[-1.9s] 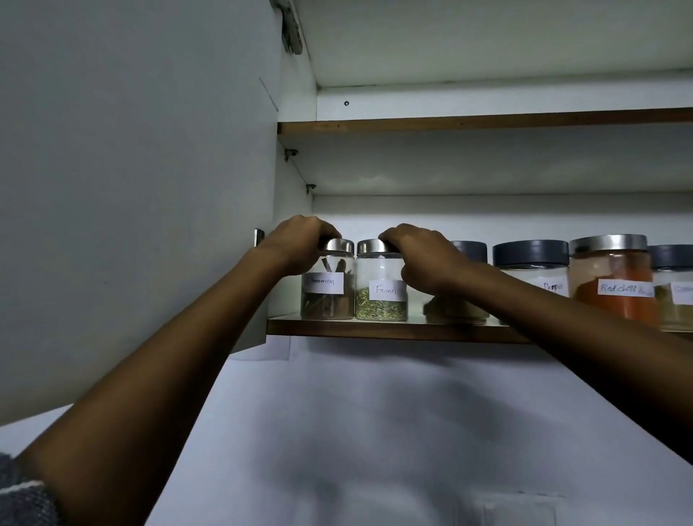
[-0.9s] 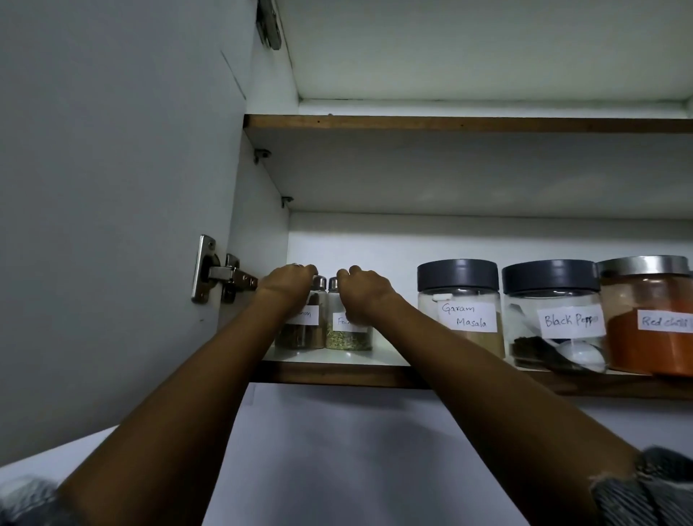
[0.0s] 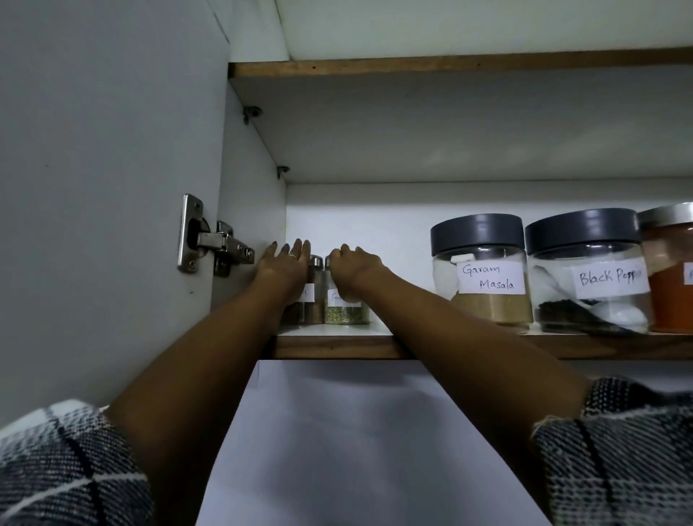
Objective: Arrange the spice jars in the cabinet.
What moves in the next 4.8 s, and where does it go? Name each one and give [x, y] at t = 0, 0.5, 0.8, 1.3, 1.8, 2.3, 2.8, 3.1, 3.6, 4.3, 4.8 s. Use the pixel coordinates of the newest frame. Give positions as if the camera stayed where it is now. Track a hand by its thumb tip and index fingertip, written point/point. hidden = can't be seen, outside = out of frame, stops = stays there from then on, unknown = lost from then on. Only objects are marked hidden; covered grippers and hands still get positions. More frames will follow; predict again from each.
dark-lidded garam masala jar: [481, 273] [481, 273] [481, 273] [481, 273] [487, 276] [477, 278] [432, 284] [415, 287] [400, 291] [402, 294] [400, 287]
dark-lidded black pepper jar with spoon: [588, 272] [588, 272] [588, 272] [588, 272] [592, 274] [578, 274] [515, 280] [485, 284] [454, 289] [448, 293] [453, 290]
left hand: [288, 278]/[306, 236] [333, 250]/[324, 239] [337, 238]/[331, 228] [439, 108]/[417, 119] [516, 213]/[517, 206] [470, 214]/[498, 208] [429, 234]/[452, 226] [406, 252]/[434, 239] [390, 271]/[415, 251] [401, 291]/[409, 241] [449, 281]/[435, 304]
right hand: [348, 286]/[340, 252] [326, 262]/[327, 236] [338, 244]/[336, 234] [454, 103]/[444, 111] [649, 203]/[598, 202] [648, 212]/[596, 214] [571, 242]/[526, 232] [531, 256]/[496, 243] [480, 267]/[460, 257] [481, 295]/[453, 261] [510, 294]/[493, 295]

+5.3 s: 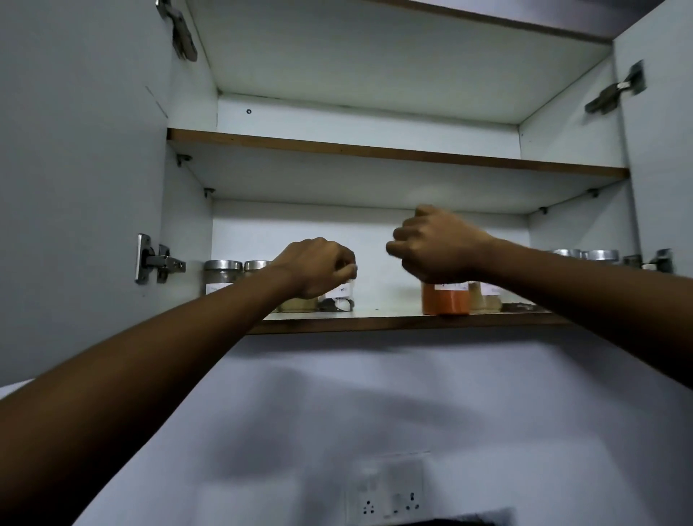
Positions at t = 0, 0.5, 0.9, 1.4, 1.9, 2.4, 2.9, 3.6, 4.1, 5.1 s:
red chilli powder jar: [445, 286] [445, 286] [449, 282] [432, 283] [402, 284] [379, 286] [371, 288] [377, 286] stops
dark-lidded coriander powder jar: [485, 291] [485, 291] [489, 283] [480, 283] [445, 284] [417, 287] [405, 289] stops
left hand: [353, 260]/[350, 274] [461, 254]/[454, 231] [459, 260]/[452, 237] [436, 264]/[434, 245] [404, 265]/[405, 249] [382, 268]/[383, 260] [362, 280]/[376, 252] [382, 276]/[384, 270] [413, 271]/[419, 271] [535, 258]/[529, 235]
right hand: [406, 251]/[416, 256] [521, 240]/[504, 233] [497, 273]/[484, 258] [478, 261]/[472, 253] [443, 260]/[444, 257] [423, 266]/[413, 264] [409, 277]/[401, 270] [425, 279]/[416, 265] [478, 259]/[482, 261] [593, 272]/[568, 242]

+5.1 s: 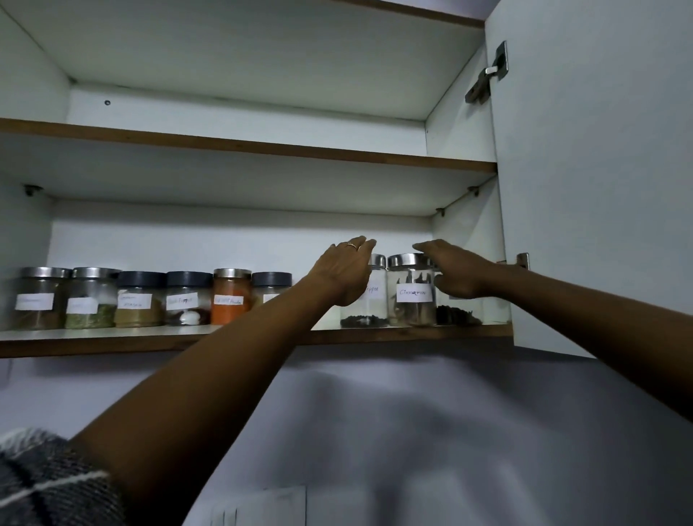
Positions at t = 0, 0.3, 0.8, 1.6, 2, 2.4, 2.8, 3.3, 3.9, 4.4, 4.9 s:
steel-lidded black pepper jar: [364, 292] [359, 291] [318, 292] [309, 295] stops
steel-lidded cinnamon jar: [410, 290] [407, 290] [363, 291] [345, 294] stops
steel-lidded cloves jar: [458, 300] [458, 300] [458, 300] [458, 300] [458, 300] [458, 300] [458, 300] [458, 300] [446, 289] [406, 292] [386, 295]
left hand: [366, 263]/[369, 236] [358, 253]/[364, 244] [311, 262]/[321, 253] [294, 285]/[317, 255] [292, 286]/[313, 255] [300, 294]/[309, 266] [342, 270]/[336, 278] [447, 263]/[444, 238] [412, 269]/[428, 250] [374, 276]/[393, 260] [363, 281]/[374, 264]
right hand: [434, 280]/[416, 244] [430, 282]/[410, 255] [388, 282]/[365, 254] [352, 284]/[349, 279] [349, 285]/[344, 276] [360, 294]/[343, 265] [365, 265]/[358, 268] [457, 260]/[446, 233] [461, 282]/[442, 246] [425, 287]/[407, 253] [396, 290]/[386, 258]

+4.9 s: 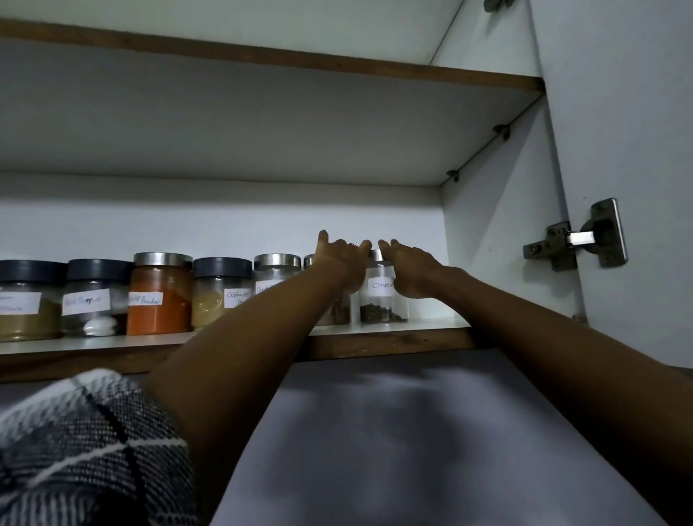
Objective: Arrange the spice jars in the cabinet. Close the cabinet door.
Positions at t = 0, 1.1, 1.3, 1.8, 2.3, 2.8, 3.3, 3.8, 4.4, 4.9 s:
steel-lidded cloves jar: [382, 287] [365, 284] [365, 284] [365, 284] [365, 284] [365, 284] [365, 284] [365, 284] [365, 284] hidden
wooden cabinet door with sticker mark: [628, 168] [628, 168] [628, 168] [628, 168] [628, 168] outside outside outside [519, 47] [426, 117]
left hand: [349, 269]/[364, 244] [354, 277]/[336, 297] [349, 254]/[334, 272] [597, 358]/[568, 344] unknown
right hand: [397, 279]/[381, 236] [411, 272]/[400, 280] [436, 256]/[416, 260] unknown

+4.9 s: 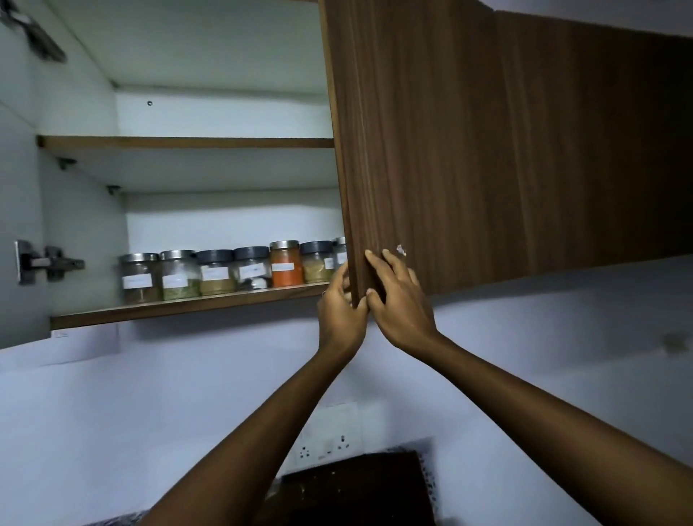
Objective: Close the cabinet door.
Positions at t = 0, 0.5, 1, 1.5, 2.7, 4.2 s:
wooden cabinet door with sticker mark: [428, 146] [407, 152] [412, 165] [416, 158] stops
plain wooden cabinet door: [19, 184] [19, 184] [19, 184] [19, 184] [19, 184] [26, 76]
left hand: [371, 295]/[355, 259] [348, 306]/[333, 262] [344, 312]/[332, 265] [375, 309]/[362, 270] unknown
right hand: [372, 286]/[369, 245] [363, 313]/[354, 263] [362, 318]/[354, 268] [364, 313]/[361, 281] unknown

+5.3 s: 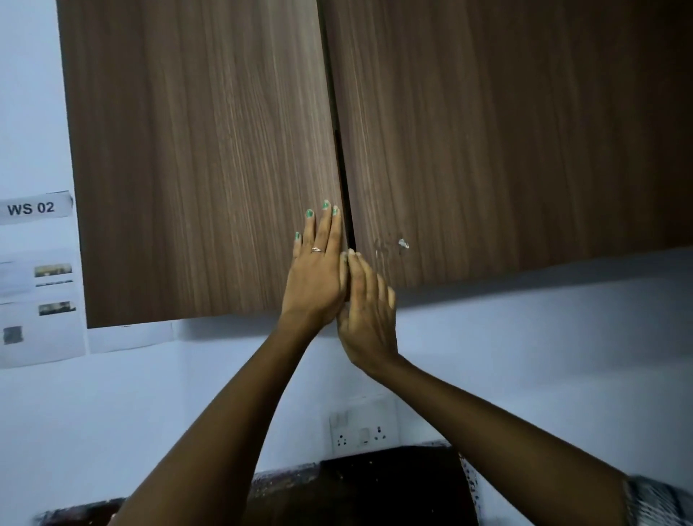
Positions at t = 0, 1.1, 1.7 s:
plain wooden cabinet door: [206, 157] [220, 166] [220, 158]
left hand: [347, 247]/[334, 206] [357, 286]/[345, 251] [355, 293]/[345, 251]
right hand: [338, 290]/[349, 253] [351, 313]/[358, 265] [361, 304]/[352, 258]

